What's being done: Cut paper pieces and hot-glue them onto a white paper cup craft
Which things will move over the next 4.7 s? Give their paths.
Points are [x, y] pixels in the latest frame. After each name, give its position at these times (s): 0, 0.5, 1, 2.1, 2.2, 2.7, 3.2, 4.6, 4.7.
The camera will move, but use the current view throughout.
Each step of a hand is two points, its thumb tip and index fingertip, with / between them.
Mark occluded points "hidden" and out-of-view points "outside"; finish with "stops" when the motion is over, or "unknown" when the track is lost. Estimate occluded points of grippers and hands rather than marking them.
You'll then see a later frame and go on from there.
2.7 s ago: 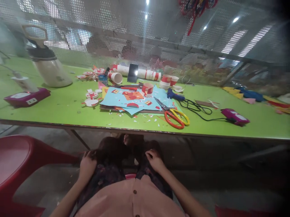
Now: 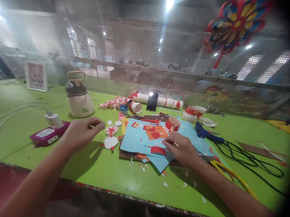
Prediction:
small white paper piece: [110, 122] [109, 121] [109, 119] [126, 119] [127, 118] [163, 131] [162, 141] [138, 104] [142, 108]
left hand: [105, 123]/[104, 126] [110, 120]/[111, 121] [110, 121]/[112, 120] [125, 119]/[129, 119] [126, 118]/[129, 117] [161, 132]/[164, 132] [163, 141]/[164, 141] [138, 104]/[135, 103] [141, 108]/[138, 106]
right hand: [164, 142]/[164, 145] [169, 138]/[167, 140] [167, 139]/[165, 142] [167, 140]/[164, 142] [167, 141]/[164, 143] [169, 139]/[166, 134] [166, 138]/[168, 145] [170, 134]/[169, 135] [170, 134]/[169, 139]

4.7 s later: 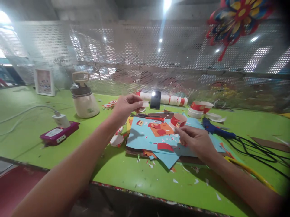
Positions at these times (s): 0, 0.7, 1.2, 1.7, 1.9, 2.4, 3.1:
small white paper piece: [145, 104] [154, 123] [131, 118] hidden hidden hidden hidden
left hand: [145, 103]/[142, 102] [152, 123]/[152, 122] [132, 118]/[133, 118] [124, 124]/[125, 125] [125, 125]/[126, 126] [123, 117]/[125, 118] [112, 132]/[121, 124]
right hand: [176, 129]/[175, 134] [174, 134]/[173, 135] [174, 134]/[178, 142] [178, 128]/[176, 133] [180, 126]/[178, 130] [184, 124]/[180, 127] [181, 126]/[177, 127]

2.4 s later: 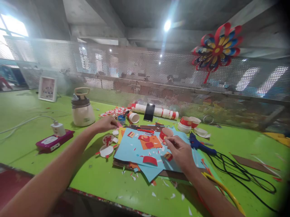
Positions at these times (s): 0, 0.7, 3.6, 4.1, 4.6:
orange paper sheet: [150, 142] [150, 142] [155, 151] [158, 143] [151, 165]
left hand: [116, 128]/[118, 129] [104, 142]/[114, 135] [144, 154]/[147, 152] [151, 157]/[153, 162] [138, 156]/[146, 151]
right hand: [166, 140]/[165, 142] [164, 142]/[162, 142] [166, 157]/[167, 163] [172, 153]/[170, 154] [165, 169]/[165, 175]

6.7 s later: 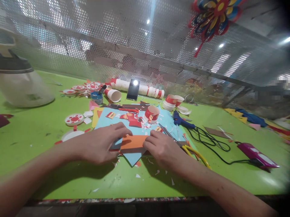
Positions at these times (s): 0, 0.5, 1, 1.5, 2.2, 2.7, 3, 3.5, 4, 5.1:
orange paper sheet: [134, 143] [136, 143] [138, 139] stops
left hand: [119, 149]/[129, 138] [126, 146]/[123, 151] [132, 143]/[129, 149] [131, 142]/[132, 148] [130, 141]/[124, 148] [129, 143]/[123, 148] [129, 142]/[123, 148] [127, 143]/[121, 148] [126, 142]/[120, 148] [128, 144]/[121, 151]
right hand: [148, 145]/[150, 150] [147, 148]/[149, 154] [145, 145]/[146, 148] [149, 144]/[147, 149] [147, 141]/[149, 144] [148, 141]/[149, 145] [148, 140]/[149, 144] [149, 142]/[149, 146] [150, 141]/[148, 144] [151, 145]/[151, 147]

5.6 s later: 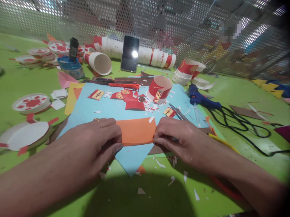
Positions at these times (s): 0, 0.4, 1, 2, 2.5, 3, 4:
orange paper sheet: [136, 131] [136, 133] [137, 131] [138, 132] [137, 131] [134, 133] [139, 139]
left hand: [120, 142]/[111, 152] [122, 141]/[115, 151] [124, 143]/[115, 152] [122, 142]/[118, 145] [115, 150]/[133, 150] [110, 162]/[127, 152] [126, 154]/[115, 157]
right hand: [157, 138]/[161, 146] [155, 136]/[163, 144] [155, 136]/[156, 142] [154, 137]/[157, 137] [153, 147]/[143, 148] [165, 152]/[148, 144] [169, 146]/[160, 143]

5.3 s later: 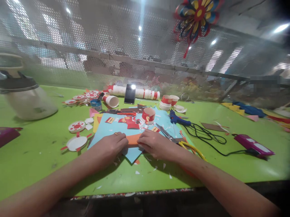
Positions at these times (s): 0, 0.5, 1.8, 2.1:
orange paper sheet: [133, 140] [135, 137] [140, 137] [141, 136]
left hand: [118, 148]/[123, 152] [132, 144]/[131, 141] [128, 137]/[126, 142] [129, 134]/[125, 140]
right hand: [141, 145]/[139, 147] [142, 139]/[141, 143] [150, 141]/[155, 144] [153, 138]/[154, 141]

